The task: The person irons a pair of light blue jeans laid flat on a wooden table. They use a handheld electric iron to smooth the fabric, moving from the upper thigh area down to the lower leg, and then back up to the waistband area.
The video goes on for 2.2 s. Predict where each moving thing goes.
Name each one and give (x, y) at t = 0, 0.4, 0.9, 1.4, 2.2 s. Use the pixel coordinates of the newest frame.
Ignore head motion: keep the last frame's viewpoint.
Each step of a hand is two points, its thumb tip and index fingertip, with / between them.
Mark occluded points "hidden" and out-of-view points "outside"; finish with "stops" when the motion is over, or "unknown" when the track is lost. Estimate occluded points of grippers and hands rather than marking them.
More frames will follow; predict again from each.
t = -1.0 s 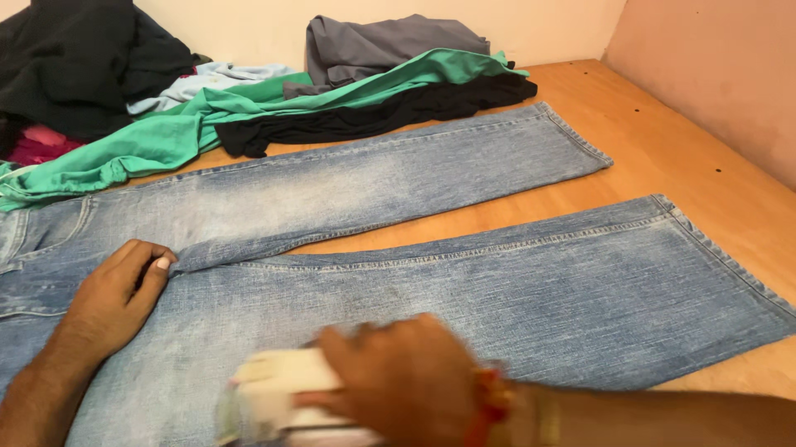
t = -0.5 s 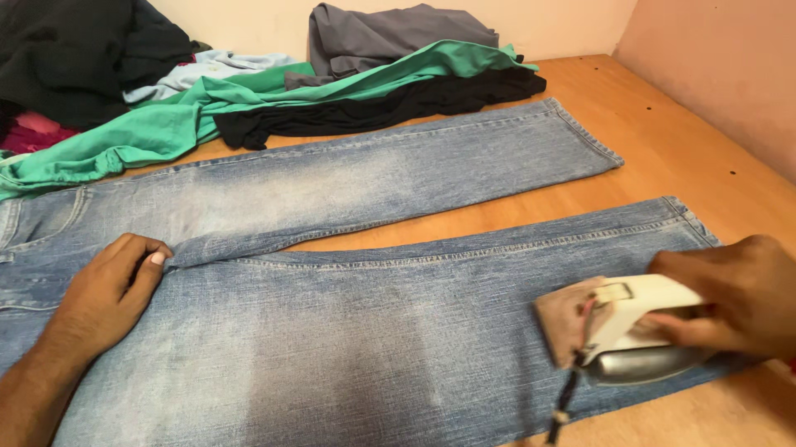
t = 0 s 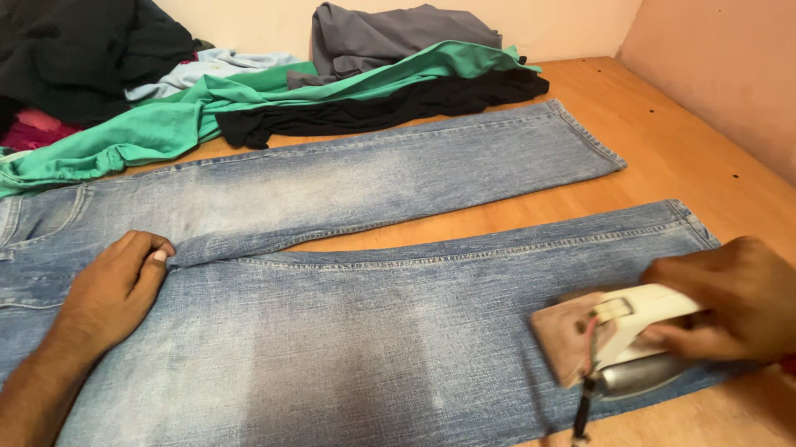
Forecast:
white electric iron: (622, 339) (422, 359) (216, 331) (471, 351) (482, 357)
right hand: (647, 334)/(643, 303) (417, 355)/(456, 317) (189, 324)/(248, 288) (483, 347)/(506, 309) (521, 413)/(507, 374)

